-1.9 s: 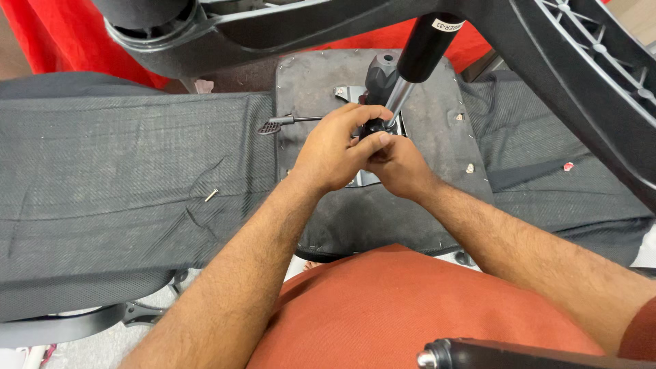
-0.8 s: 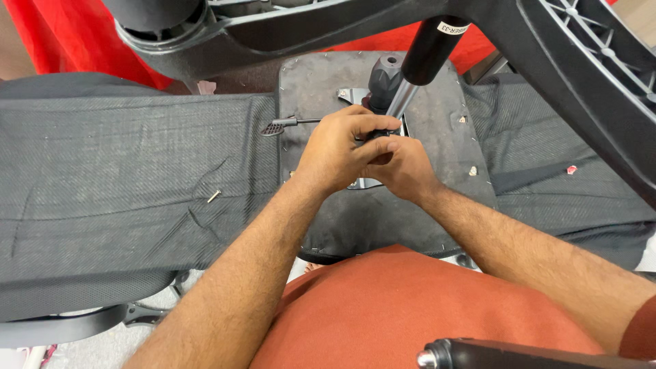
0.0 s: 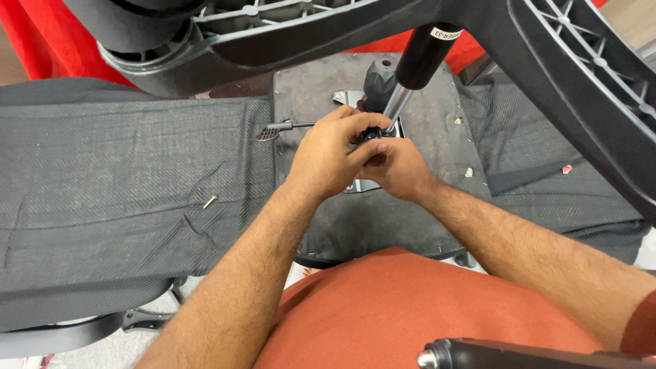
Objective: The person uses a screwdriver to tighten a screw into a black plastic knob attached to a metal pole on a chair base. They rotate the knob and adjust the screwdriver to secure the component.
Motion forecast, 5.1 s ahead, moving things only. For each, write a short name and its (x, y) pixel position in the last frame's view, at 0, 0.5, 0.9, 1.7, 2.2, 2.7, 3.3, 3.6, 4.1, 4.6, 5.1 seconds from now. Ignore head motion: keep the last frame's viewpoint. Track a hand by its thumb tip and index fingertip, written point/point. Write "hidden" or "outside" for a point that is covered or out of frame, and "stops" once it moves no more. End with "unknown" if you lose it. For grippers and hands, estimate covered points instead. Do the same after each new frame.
left hand: (386, 145)/(386, 125) (369, 138)/(376, 123) (383, 145)/(381, 131) (383, 142)/(383, 128) (373, 143)/(393, 138) (385, 149)/(383, 130) (371, 140)/(385, 119) (381, 149)/(386, 125) (375, 146)/(383, 129) (384, 148)/(387, 129) (373, 140)/(385, 124)

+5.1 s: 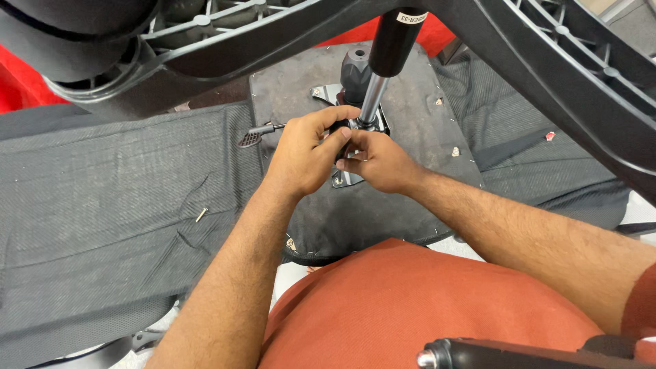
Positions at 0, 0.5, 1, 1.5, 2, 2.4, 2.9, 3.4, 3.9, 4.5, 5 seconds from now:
left hand: (345, 132)/(356, 113) (358, 141)/(350, 113) (351, 137)/(353, 116) (358, 136)/(355, 106) (367, 141)/(354, 119) (354, 134)/(355, 112) (354, 135)/(352, 114) (344, 131)/(345, 109) (350, 131)/(350, 113) (348, 133)/(349, 117) (362, 139)/(356, 124)

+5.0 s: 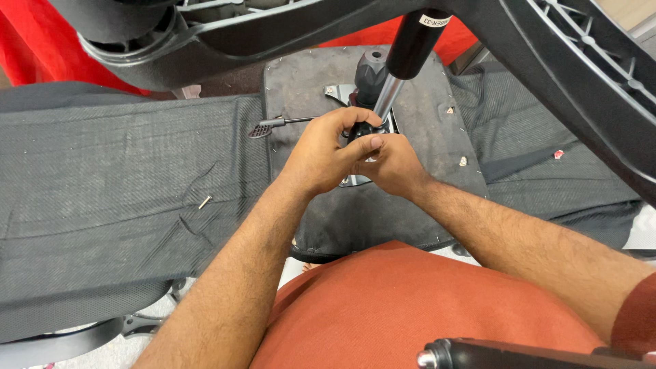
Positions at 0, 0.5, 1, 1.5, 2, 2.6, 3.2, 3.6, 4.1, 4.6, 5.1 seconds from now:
black-handled screwdriver: (359, 136) (354, 136) (354, 135) (350, 134) (345, 141) (347, 138) (353, 137) stops
left hand: (381, 141)/(375, 126) (363, 134)/(351, 108) (353, 165)/(351, 136) (358, 161)/(353, 146) (365, 170)/(347, 117) (356, 156)/(351, 136) (367, 173)/(346, 108) (361, 156)/(355, 138) (354, 148)/(361, 130) (367, 160)/(347, 137) (356, 149)/(361, 132)
right hand: (346, 165)/(351, 159) (357, 149)/(361, 88) (351, 141)/(350, 108) (354, 139)/(343, 96) (338, 152)/(344, 127) (344, 153)/(333, 105) (343, 152)/(354, 122) (339, 155)/(352, 120) (350, 143)/(344, 121) (341, 155)/(357, 129) (353, 134)/(339, 116)

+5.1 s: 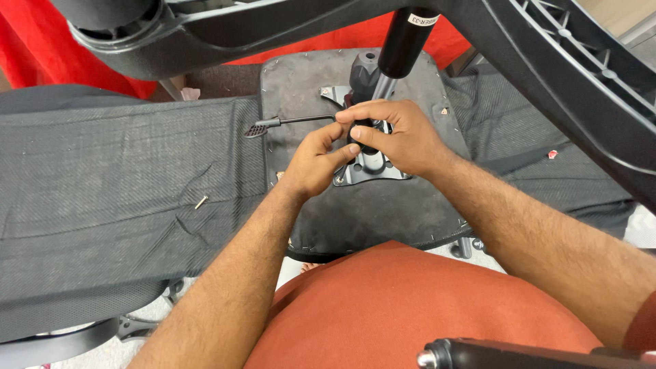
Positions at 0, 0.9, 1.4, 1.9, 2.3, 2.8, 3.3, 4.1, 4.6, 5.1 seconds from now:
black-handled screwdriver: (357, 137) (353, 137) (351, 139) (353, 140) (356, 137) (352, 132) (353, 130) (375, 127) (423, 119) (413, 121)
left hand: (356, 150)/(362, 133) (367, 157)/(353, 143) (363, 158)/(353, 144) (363, 159)/(358, 146) (360, 155)/(366, 136) (363, 152)/(360, 130) (368, 154)/(348, 131) (230, 181)/(220, 165) (215, 206)/(215, 196) (197, 186)/(190, 187)
right hand: (354, 134)/(340, 117) (337, 147)/(351, 128) (352, 140)/(342, 123) (352, 139)/(348, 123) (348, 145)/(359, 128) (351, 133)/(334, 118) (339, 133)/(352, 118) (391, 112)/(392, 92) (439, 108)/(458, 79) (426, 106)/(434, 80)

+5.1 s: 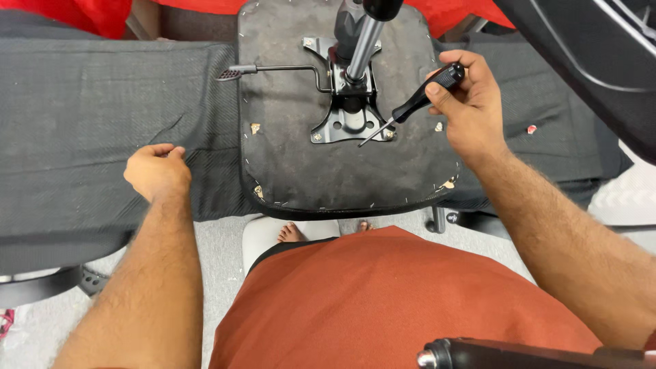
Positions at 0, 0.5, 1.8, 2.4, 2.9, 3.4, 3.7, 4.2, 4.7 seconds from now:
black-handled screwdriver: (415, 103) (397, 119) (385, 128) (377, 127) (352, 141) (351, 149) (354, 150) (350, 147) (345, 150)
left hand: (180, 150)/(172, 150) (252, 137)/(245, 138) (340, 184)/(344, 180) (334, 192)/(332, 182) (331, 192)/(334, 185) (336, 194)/(337, 184) (339, 201)/(340, 182) (355, 173)/(351, 157) (356, 177)/(352, 157)
right hand: (431, 88)/(443, 61) (411, 104)/(417, 78) (389, 121)/(392, 89) (382, 122)/(387, 79) (356, 146)/(349, 106) (344, 163)/(339, 123) (337, 170)/(341, 135) (337, 160)/(333, 124) (339, 158)/(329, 124)

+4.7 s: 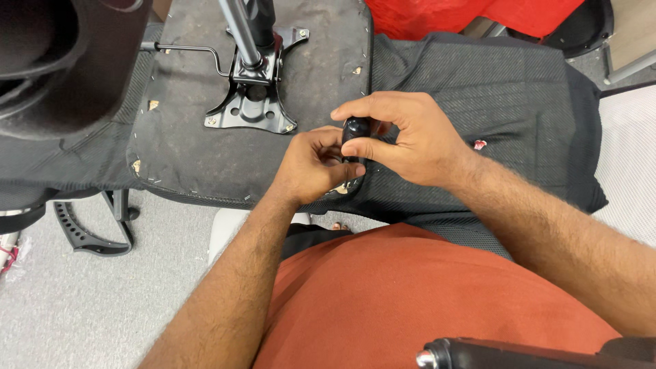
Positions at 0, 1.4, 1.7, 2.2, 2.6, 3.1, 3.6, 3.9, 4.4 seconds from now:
black-handled screwdriver: (354, 142) (379, 130) (379, 130) (367, 142) (359, 149) (355, 183) (367, 131) (375, 119) (374, 139)
small silver screw: (345, 187) (344, 182) (336, 173) (325, 159) (325, 160) (324, 161) (330, 160) (336, 169) (340, 180)
left hand: (365, 171)/(362, 150) (344, 180)/(345, 177) (350, 183)/(340, 179) (322, 157)/(314, 161) (322, 157)/(314, 161) (320, 159)/(313, 162) (324, 157)/(318, 158) (335, 172)/(335, 164) (348, 191)/(339, 179)
right hand: (347, 149)/(338, 115) (374, 118)/(380, 102) (375, 118)/(381, 102) (356, 135)/(364, 117) (350, 152)/(356, 132) (351, 198)/(340, 192) (362, 134)/(362, 130) (368, 124)/(370, 117) (369, 143)/(370, 137)

